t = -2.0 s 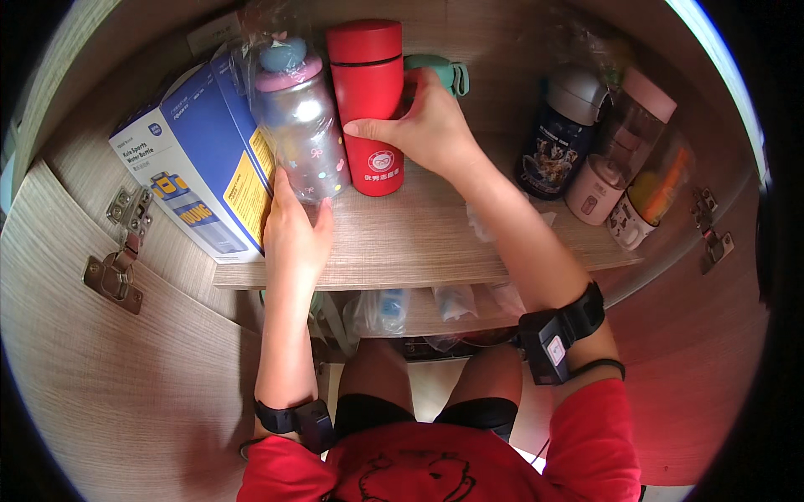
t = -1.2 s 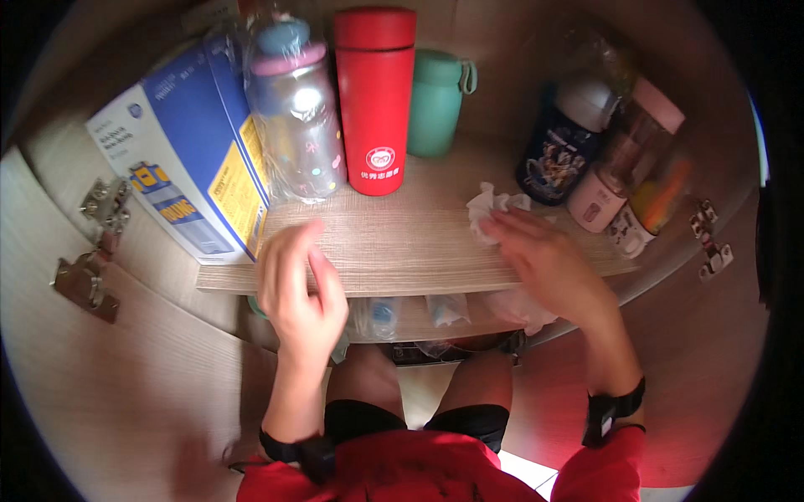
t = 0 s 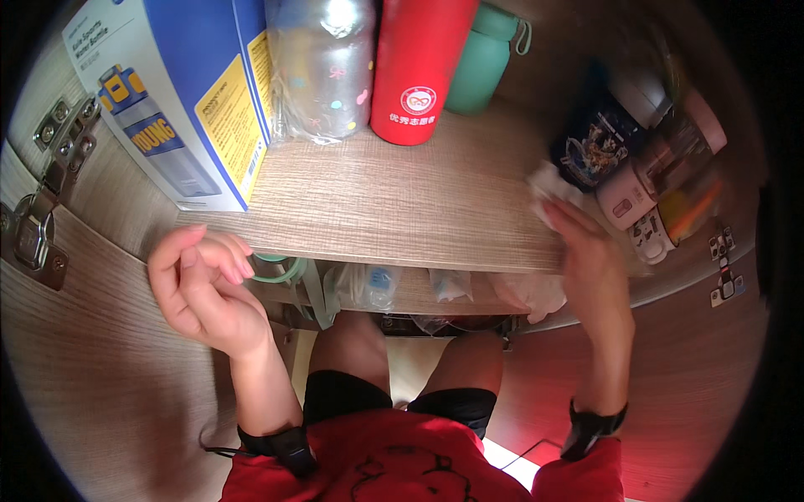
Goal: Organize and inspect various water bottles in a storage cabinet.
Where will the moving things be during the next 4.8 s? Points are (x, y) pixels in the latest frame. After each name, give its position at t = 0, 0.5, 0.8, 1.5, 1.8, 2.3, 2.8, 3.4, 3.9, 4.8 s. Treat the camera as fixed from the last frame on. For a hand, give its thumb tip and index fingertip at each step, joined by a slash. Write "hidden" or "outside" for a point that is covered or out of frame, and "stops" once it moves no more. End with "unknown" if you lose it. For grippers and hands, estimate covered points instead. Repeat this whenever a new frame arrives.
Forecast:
crumpled white tissue: (553, 191) (321, 152) (329, 154) (476, 151) (509, 159) (565, 206) (562, 187) (618, 213) stops
blue cartoon thermos bottle: (595, 143) (595, 143) (595, 143) (595, 143) (595, 143) (595, 147) (545, 305) (505, 377) (569, 350) (613, 308)
gray thermos lid with straw: (641, 93) (641, 93) (641, 93) (641, 93) (641, 93) (617, 85) (636, 145) (648, 173) (662, 281) (684, 299)
left hand: (187, 249)/(195, 221) (179, 231)/(189, 223) (190, 223)/(202, 223) (222, 175)/(232, 176) (384, 171)/(385, 131) (616, 144)/(574, 82) (555, 272)/(556, 184) (349, 364)/(580, 251) (563, 368)/(570, 218) (564, 388)/(526, 195)
right hand: (550, 238)/(528, 199) (283, 222)/(287, 209) (292, 208)/(293, 191) (466, 182)/(457, 173) (511, 187)/(501, 176) (565, 231)/(559, 209) (569, 212)/(561, 190) (660, 239)/(649, 197) (666, 330)/(667, 189) (682, 311)/(684, 229)

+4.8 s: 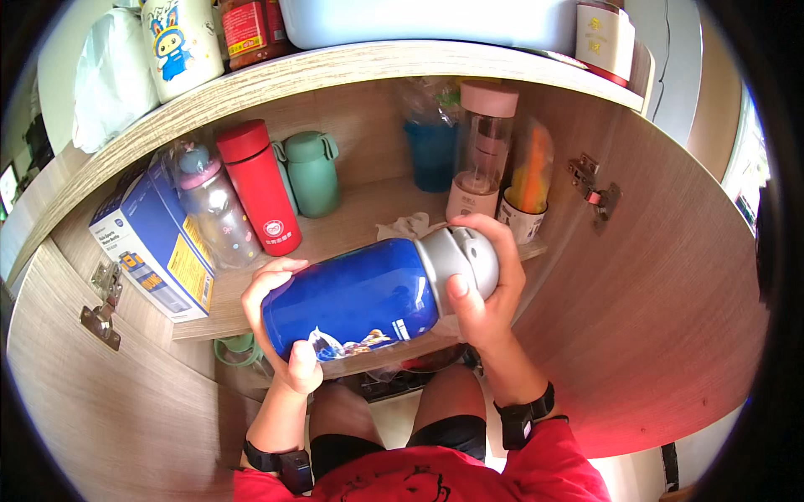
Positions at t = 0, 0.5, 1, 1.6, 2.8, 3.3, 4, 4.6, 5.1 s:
blue cartoon thermos bottle: (352, 301) (317, 288) (305, 299) (279, 352) (297, 328) (288, 291) (318, 267) (331, 255) (324, 266)
gray thermos lid with straw: (460, 265) (421, 262) (421, 278) (516, 249) (552, 260) (519, 263) (412, 218) (402, 185) (410, 233)
left hand: (308, 346)/(281, 267) (256, 305)/(250, 241) (251, 334)/(239, 258) (166, 314)/(224, 257) (181, 305)/(228, 253) (194, 292)/(233, 248) (236, 268)/(257, 232) (265, 254)/(287, 233) (249, 243)/(290, 233)
right hand: (447, 276)/(464, 211) (413, 294)/(425, 209) (413, 335)/(412, 224) (539, 295)/(527, 207) (563, 340)/(573, 187) (474, 356)/(515, 191) (408, 214)/(400, 145) (397, 182)/(392, 156) (409, 255)/(390, 187)

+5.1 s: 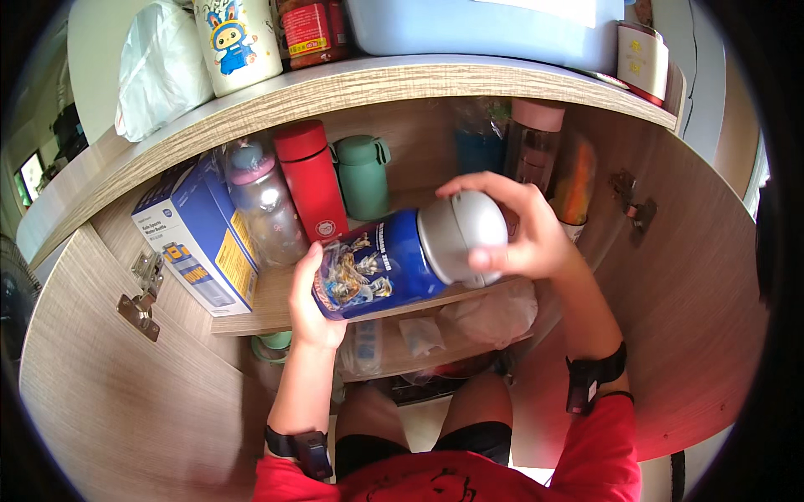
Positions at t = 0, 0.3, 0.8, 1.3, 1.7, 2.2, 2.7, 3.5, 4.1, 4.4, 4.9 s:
crumpled white tissue: (457, 242) (457, 242) (457, 242) (457, 242) (456, 241) (454, 239) (406, 196) (452, 223) (494, 249) (488, 244) (502, 253)
blue cartoon thermos bottle: (374, 266) (389, 273) (364, 252) (261, 264) (265, 256) (268, 263) (261, 265) stops
gray thermos lid with straw: (462, 236) (459, 223) (390, 160) (239, 206) (247, 206) (245, 209) (230, 214) stops
pink portable blender bottle: (531, 148) (531, 148) (531, 148) (531, 148) (531, 148) (531, 148) (531, 148) (531, 148) (489, 167) (423, 156) (424, 165)
left hand: (301, 241)/(342, 232) (331, 248)/(376, 243) (295, 276)/(333, 255) (300, 281)/(290, 281) (293, 270)/(289, 276) (301, 278)/(271, 292) (369, 263)/(359, 272) (487, 200)/(461, 173) (503, 187)/(455, 157) (431, 146)/(388, 130) (424, 150)/(379, 118)
right hand: (467, 256)/(447, 191) (477, 263)/(444, 160) (366, 149)/(362, 132) (211, 221)/(228, 175) (384, 219)/(377, 205) (459, 263)/(447, 255) (417, 216)/(410, 208) (462, 289)/(451, 278) (512, 272)/(499, 258) (507, 269)/(493, 256) (500, 176)/(528, 138)

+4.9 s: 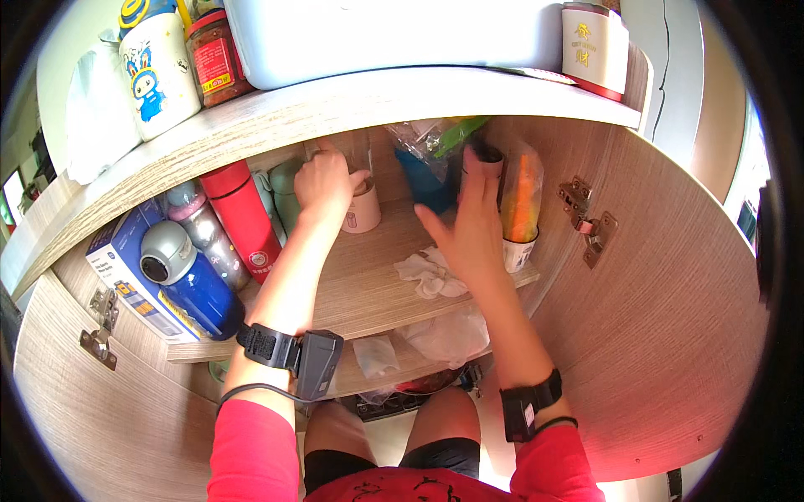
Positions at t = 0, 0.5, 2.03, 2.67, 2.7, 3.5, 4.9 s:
pink portable blender bottle: (358, 188) hidden (341, 179) stops
bagged yellow and green cleaning brushes: (446, 136) (356, 219) (306, 264) stops
translucent blue plastic cup: (427, 178) (427, 178) (405, 209) (340, 425) (336, 429) (397, 371) (502, 422)
clear cup in plastic wrap: (420, 144) (420, 144) (419, 136) (395, 235) (397, 234) (379, 247) (379, 247)
left hand: (364, 170)/(316, 140) (278, 202)/(277, 174) (367, 280)/(336, 227) (287, 440)/(349, 390) (280, 441)/(348, 389) (355, 357)/(445, 377) (398, 409)/(445, 378)
right hand: (435, 196)/(466, 153) (354, 283)/(333, 241) (416, 160)/(460, 154) (423, 174)/(415, 182) (419, 174)/(415, 184) (477, 391)/(446, 327) (476, 446)/(518, 358)

